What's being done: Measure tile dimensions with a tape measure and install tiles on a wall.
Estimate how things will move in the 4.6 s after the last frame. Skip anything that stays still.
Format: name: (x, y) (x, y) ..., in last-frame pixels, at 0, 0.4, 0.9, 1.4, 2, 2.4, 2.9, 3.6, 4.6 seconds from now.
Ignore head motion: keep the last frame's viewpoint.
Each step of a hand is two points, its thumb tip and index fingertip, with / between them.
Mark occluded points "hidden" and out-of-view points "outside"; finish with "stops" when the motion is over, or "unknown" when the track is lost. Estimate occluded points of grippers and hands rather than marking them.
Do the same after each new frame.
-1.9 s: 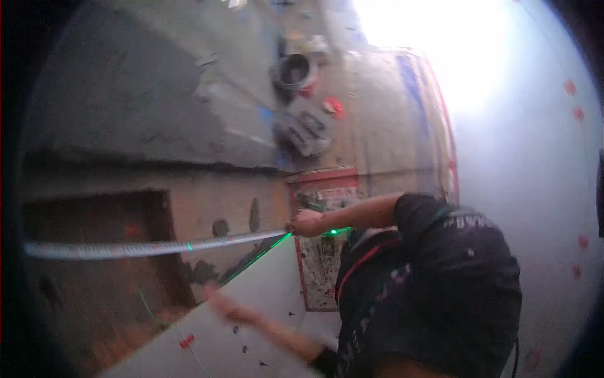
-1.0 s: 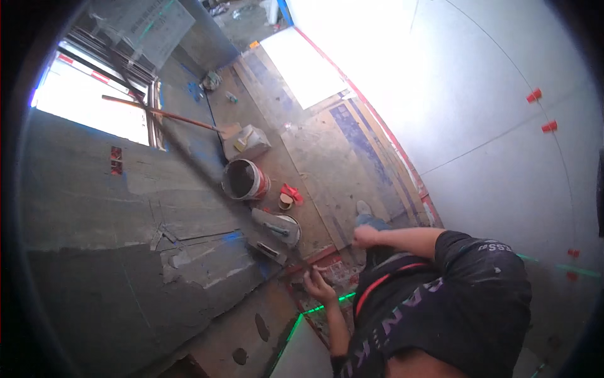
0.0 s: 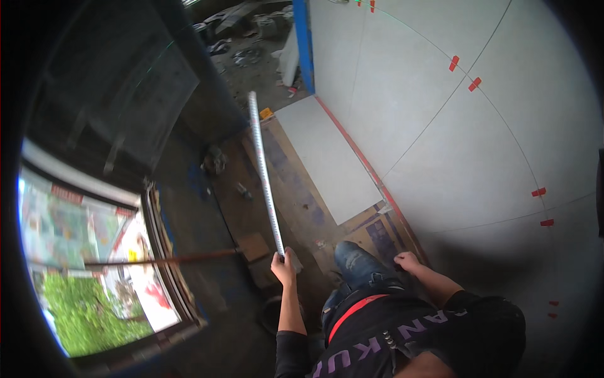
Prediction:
metal measuring tape strip: (267, 189) (248, 129) (235, 77) (218, 33) (244, 10) (273, 32) (299, 50) (304, 98) (318, 171)
left hand: (286, 246)/(285, 257) (254, 173)/(251, 186) (239, 97)/(237, 104) (228, 42)/(229, 44) (253, 17)/(252, 20) (256, 33)/(254, 34) (278, 42)/(278, 42) (289, 83)/(289, 79) (295, 163)/(290, 159)
right hand: (395, 257)/(396, 259) (345, 197)/(352, 202) (290, 77)/(292, 81) (277, 72)/(271, 83) (270, 50)/(267, 58) (254, 50)/(253, 54) (255, 71)/(251, 74) (247, 124)/(245, 124) (327, 213)/(324, 210)

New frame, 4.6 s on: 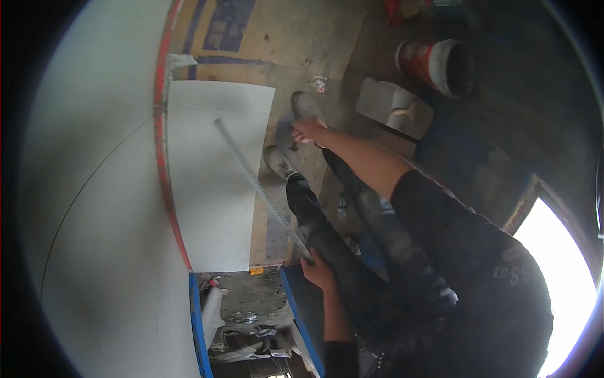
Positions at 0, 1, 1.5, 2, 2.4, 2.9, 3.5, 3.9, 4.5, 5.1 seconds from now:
metal measuring tape strip: (269, 203) (276, 186) (272, 290) (244, 359) outside outside (304, 374) (331, 367) (348, 366) (350, 365)
large light grey tile: (322, 345) (322, 345) (322, 345) (322, 345) (322, 345) (322, 345) (322, 345) (322, 345) (322, 345) (334, 345)
left hand: (312, 249)/(311, 254) (316, 253)/(318, 257) (317, 304)/(314, 299) (283, 350)/(286, 345) (265, 372)/(267, 367) (272, 373)/(272, 369) (294, 362)/(292, 359) (312, 366)/(309, 363) (334, 365)/(336, 362) (339, 362)/(339, 359)
right hand: (293, 118)/(295, 126) (297, 164)/(298, 163) (370, 86)/(368, 82) (310, 261)/(305, 251) (256, 335)/(254, 332) (219, 337)/(217, 334) (247, 353)/(245, 351) (251, 350)/(250, 349) (299, 362)/(298, 360) (328, 366)/(327, 364)

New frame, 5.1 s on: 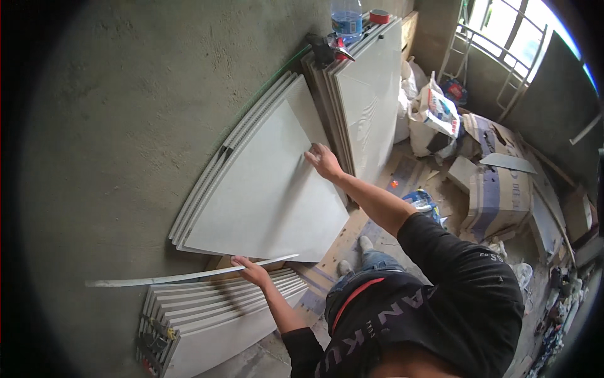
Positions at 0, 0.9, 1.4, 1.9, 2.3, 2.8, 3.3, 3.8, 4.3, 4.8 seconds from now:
metal measuring tape strip: (193, 276) (224, 292) (259, 293) (286, 271) (294, 274) (289, 273) (338, 262) (483, 295) (546, 322) (548, 282)
large light grey tile: (274, 189) (281, 216) (277, 238) (259, 243) (273, 237) (285, 238) (336, 220) (530, 222) (541, 299) (516, 314)
left hand: (236, 255)/(238, 253) (251, 267)/(247, 272) (258, 284)/(264, 281) (259, 272)/(262, 267) (262, 273)/(266, 269) (262, 265)/(267, 263) (326, 234)/(331, 234) (517, 264)/(509, 257) (564, 303)/(556, 300) (542, 291)/(536, 290)
right hand: (307, 153)/(314, 144) (328, 168)/(331, 162) (331, 187)/(333, 180) (331, 190)/(332, 185) (334, 194)/(336, 187) (340, 202)/(347, 195) (412, 224)/(418, 221) (523, 305)/(517, 299) (520, 338)/(514, 329) (505, 342)/(496, 337)

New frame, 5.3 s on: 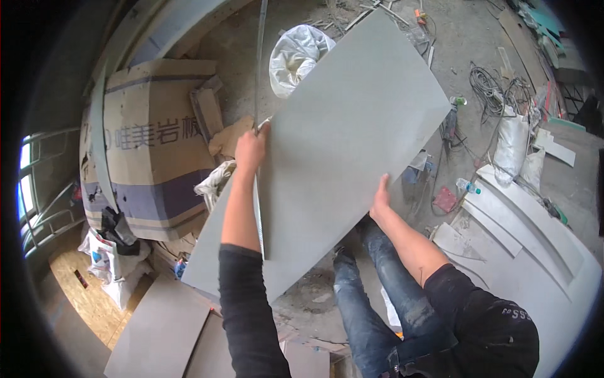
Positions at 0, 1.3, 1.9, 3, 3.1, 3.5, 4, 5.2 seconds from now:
metal measuring tape strip: (257, 109) (326, 335) outside outside outside (417, 362) (438, 367) (448, 375)
large light grey tile: (326, 156) (285, 200) stops
left hand: (270, 123)/(260, 136) (331, 351)/(330, 348) outside outside outside (395, 371)/(396, 366) (433, 369)/(433, 368) (445, 375)/(443, 374)
right hand: (389, 173)/(372, 178) (427, 295)/(427, 286) (375, 346)/(373, 332) outside/(314, 374) outside/(317, 375) outside outside outside

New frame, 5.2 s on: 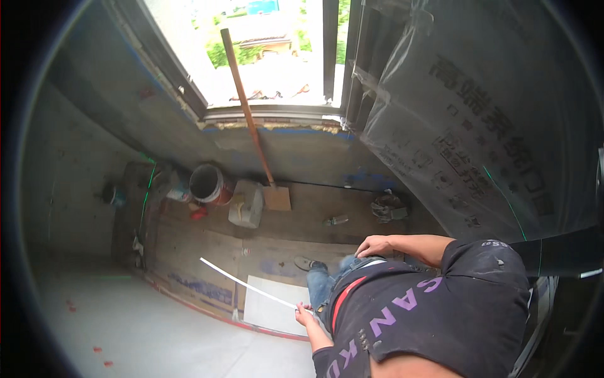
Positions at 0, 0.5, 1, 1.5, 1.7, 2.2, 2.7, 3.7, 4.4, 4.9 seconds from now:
metal measuring tape strip: (264, 294) (224, 257) (224, 237) (208, 213) (219, 218) (238, 223) (265, 254) outside (488, 370) (523, 327)
left hand: (296, 302)/(301, 300) (240, 270)/(243, 270) (261, 259)/(265, 266) (236, 234)/(241, 238) (249, 233)/(254, 237) (262, 238)/(270, 242) (278, 260)/(283, 259) (392, 358)/(389, 353) (494, 342)/(492, 343) (526, 315)/(523, 314)
right hand: (360, 258)/(359, 256) (315, 202)/(321, 215) (298, 187)/(306, 203) (284, 96)/(285, 97) (290, 105)/(290, 105) (292, 109)/(295, 109) (284, 82)/(283, 76) (303, 347)/(303, 343) (398, 335)/(395, 333) (503, 347)/(500, 347)

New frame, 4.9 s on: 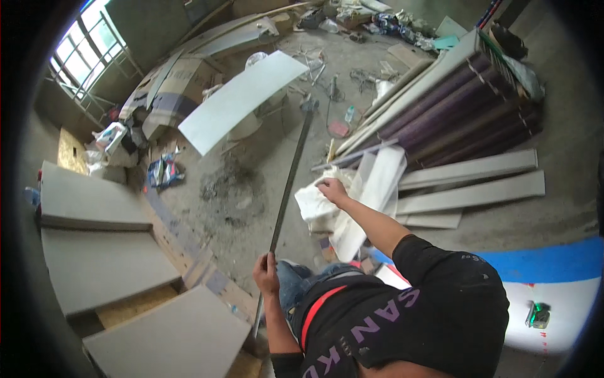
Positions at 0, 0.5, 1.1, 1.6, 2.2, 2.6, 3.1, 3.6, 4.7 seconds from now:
metal measuring tape strip: (282, 213) (214, 150) (180, 116) (183, 115) (188, 116) stops
left hand: (273, 253)/(275, 254) (200, 165)/(203, 169) (174, 122)/(174, 127) (177, 119)/(177, 122) (183, 119)/(183, 122) stops
right hand: (321, 186)/(322, 188) (249, 86)/(249, 92) (223, 79)/(223, 82) (216, 90)/(216, 93) (212, 93)/(213, 95) (213, 92)/(214, 94) (212, 93)/(214, 96) (223, 86)/(224, 88) (219, 89)/(220, 91)

